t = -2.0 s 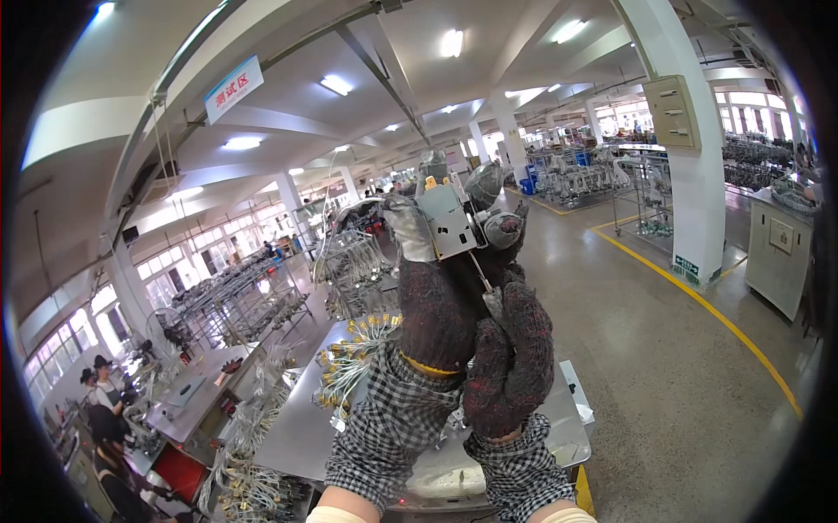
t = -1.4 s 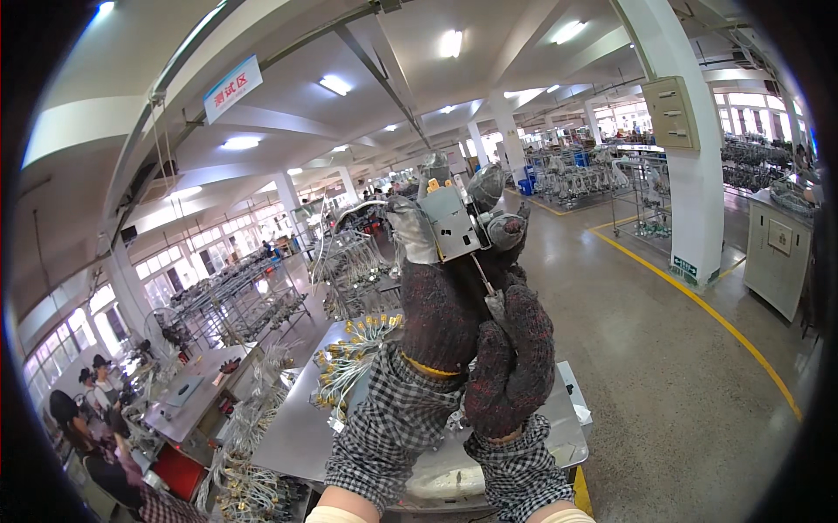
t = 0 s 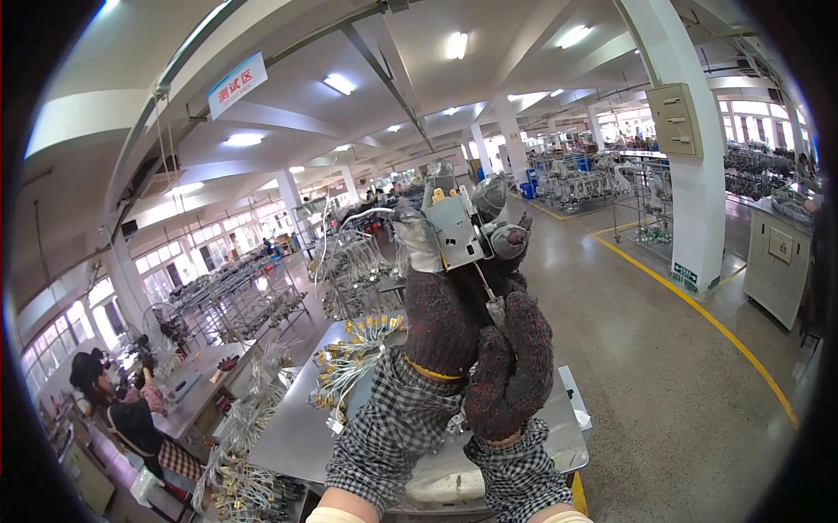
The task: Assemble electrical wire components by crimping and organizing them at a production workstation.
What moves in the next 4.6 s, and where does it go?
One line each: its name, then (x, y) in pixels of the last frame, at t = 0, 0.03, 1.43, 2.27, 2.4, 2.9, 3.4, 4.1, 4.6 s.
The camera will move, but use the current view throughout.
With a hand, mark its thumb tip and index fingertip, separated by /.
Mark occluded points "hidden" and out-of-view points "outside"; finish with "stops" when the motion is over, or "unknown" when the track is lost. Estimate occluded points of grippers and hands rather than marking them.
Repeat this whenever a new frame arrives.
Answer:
metal thermostat with capillary wire: (454, 233) (455, 233) (281, 397) (240, 467) (241, 468) (236, 468) (239, 467) (240, 466) (237, 444)
small gray-handled screwdriver: (495, 305) (495, 305) (334, 411) (275, 470) (272, 470) (268, 470) (273, 471) (274, 473) (275, 453)
left hand: (396, 216)/(484, 197) (398, 215)/(484, 196) (265, 410)/(284, 383) (233, 482)/(240, 455) (236, 482)/(241, 456) (227, 491)/(234, 452) (228, 490)/(237, 451) (232, 490)/(243, 452) (219, 462)/(236, 428)
right hand: (485, 333)/(508, 302) (486, 333)/(509, 302) (342, 422)/(336, 399) (286, 475)/(275, 457) (284, 478)/(273, 460) (280, 477)/(269, 459) (284, 478)/(271, 459) (289, 487)/(272, 460) (284, 465)/(272, 440)

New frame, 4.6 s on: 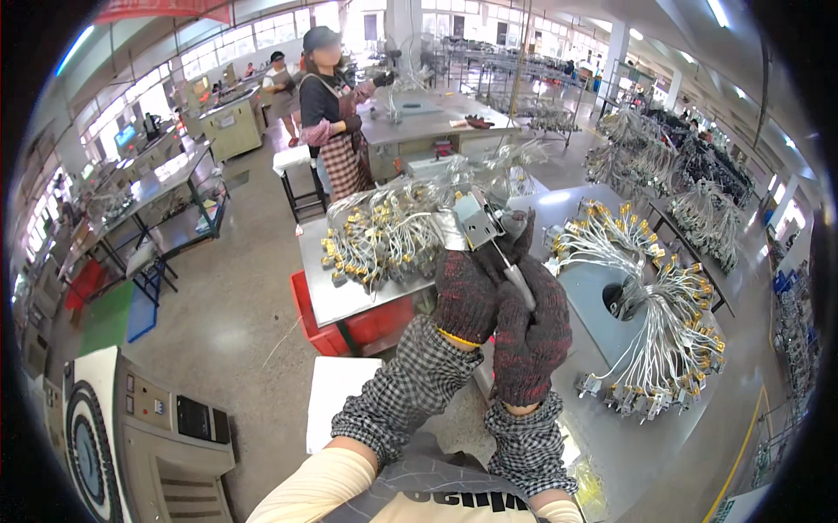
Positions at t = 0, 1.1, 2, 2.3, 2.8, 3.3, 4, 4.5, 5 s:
metal thermostat with capillary wire: (475, 221) (595, 96) (603, 93) (605, 93) (604, 90) (633, 80) (647, 69) (704, 83) hidden
small gray-handled screwdriver: (513, 273) (627, 212) (637, 211) (641, 214) (645, 217) (675, 212) (694, 209) (716, 216) hidden
left hand: (435, 218)/(492, 206) (535, 57)/(626, 94) (556, 47)/(638, 86) (560, 46)/(643, 85) (558, 42)/(642, 81) (569, 44)/(653, 80) (588, 36)/(674, 72) (651, 27)/(726, 79) unknown
right hand: (506, 291)/(527, 261) (613, 247)/(649, 213) (626, 243)/(658, 209) (629, 247)/(662, 213) (630, 252)/(668, 215) (660, 250)/(696, 211) (675, 237)/(716, 207) (700, 251)/(734, 218) unknown

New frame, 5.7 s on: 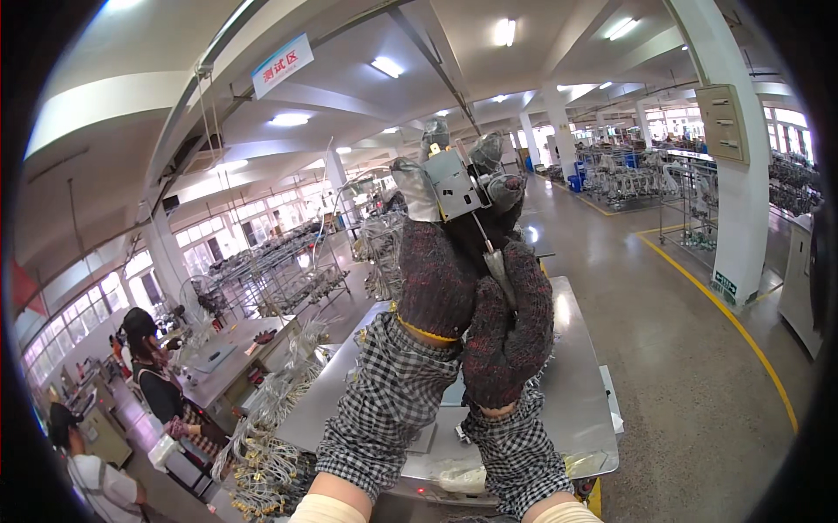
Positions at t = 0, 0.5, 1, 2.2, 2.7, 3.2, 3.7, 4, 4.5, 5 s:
metal thermostat with capillary wire: (452, 183) (412, 183) (408, 191) (392, 194) (386, 192) (385, 192) (382, 193) (380, 195) (381, 199) (399, 210)
small gray-handled screwdriver: (494, 261) (459, 261) (455, 264) (441, 271) (437, 271) (438, 274) (437, 275) (433, 275) (431, 274) (451, 277)
left hand: (390, 172)/(483, 151) (371, 170)/(414, 143) (356, 183)/(410, 146) (331, 189)/(406, 151) (332, 188)/(409, 155) (320, 185)/(411, 154) (314, 183)/(414, 154) (314, 186)/(413, 158) (348, 198)/(409, 176) (386, 218)/(417, 192)
right hand: (492, 289)/(512, 250) (458, 290)/(478, 250) (449, 294)/(470, 257) (442, 298)/(459, 261) (435, 299)/(454, 261) (437, 302)/(456, 264) (435, 305)/(457, 265) (430, 305)/(451, 265) (426, 305)/(454, 263) (448, 304)/(467, 263)

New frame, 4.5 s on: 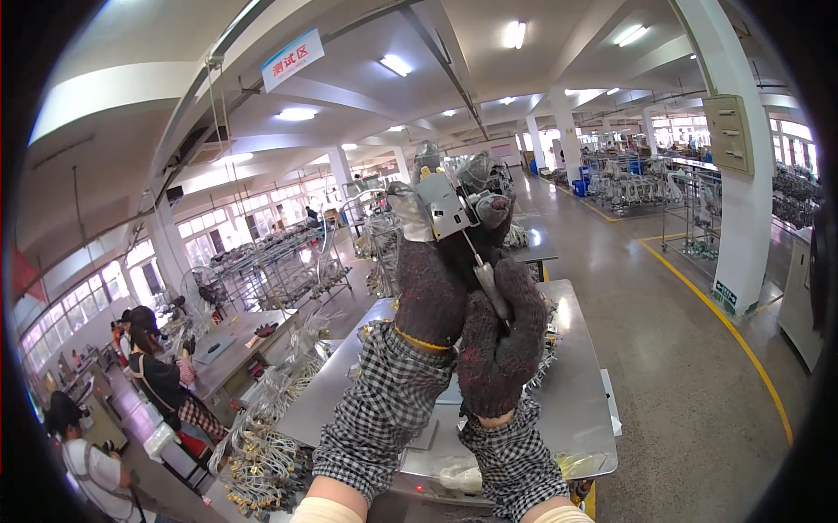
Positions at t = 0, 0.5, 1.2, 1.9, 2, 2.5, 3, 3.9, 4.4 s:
metal thermostat with capillary wire: (443, 204) (452, 215) (447, 231) (443, 258) (441, 258) (523, 200) (588, 164) (573, 170) (583, 173)
small gray-handled screwdriver: (484, 273) (497, 276) (496, 287) (490, 307) (487, 307) (554, 281) (613, 255) (600, 259) (607, 264)
left hand: (411, 201)/(469, 185) (439, 221)/(470, 199) (394, 248)/(468, 219) (399, 262)/(468, 244) (401, 261)/(470, 247) (481, 189)/(537, 167) (545, 139)/(618, 140) (529, 148)/(605, 146) (535, 149)/(615, 149)
right hand: (478, 301)/(506, 264) (494, 300)/(512, 265) (495, 305)/(510, 276) (488, 329)/(505, 295) (487, 329)/(502, 296) (539, 308)/(570, 274) (595, 284)/(628, 250) (584, 287)/(615, 256) (596, 290)/(623, 259)

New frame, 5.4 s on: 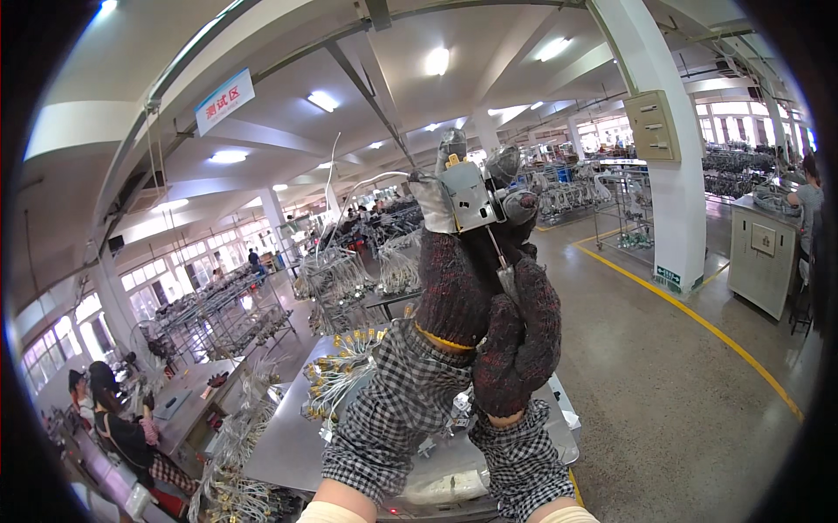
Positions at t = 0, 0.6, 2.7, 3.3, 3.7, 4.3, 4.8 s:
left hand: (427, 186)/(489, 162) (420, 187)/(498, 169) (410, 200)/(486, 192) (413, 199)/(494, 190) (417, 203)/(491, 199) stops

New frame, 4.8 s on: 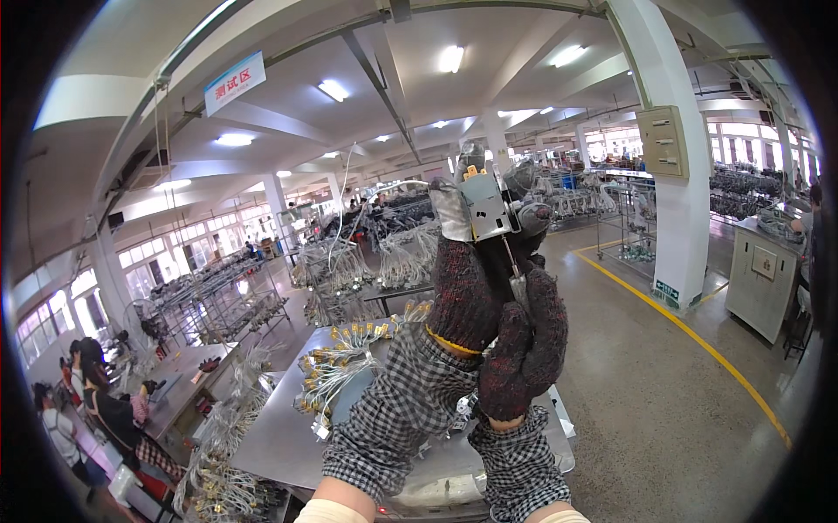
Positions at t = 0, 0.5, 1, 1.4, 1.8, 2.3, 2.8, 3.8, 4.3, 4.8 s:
metal thermostat with capillary wire: (486, 207) (484, 209) (479, 210) (476, 211) (475, 213) (451, 216) (362, 291) (252, 439) (240, 445) (238, 449)
small gray-handled screwdriver: (519, 284) (516, 283) (511, 284) (508, 284) (506, 286) (493, 283) (412, 329) (283, 443) (270, 447) (266, 453)
left hand: (443, 198)/(514, 196) (432, 197)/(513, 195) (427, 198)/(506, 195) (429, 198)/(505, 194) (419, 199)/(506, 196) (414, 215)/(472, 199) (325, 305)/(373, 273) (238, 453)/(257, 423) (227, 464)/(242, 431) (229, 469)/(243, 440)
right hand: (514, 312)/(535, 279) (511, 310)/(533, 277) (509, 311)/(529, 280) (506, 309)/(525, 278) (502, 312)/(520, 280) (490, 309)/(508, 276) (418, 345)/(423, 314) (292, 452)/(284, 431) (280, 455)/(274, 437) (273, 461)/(267, 443)

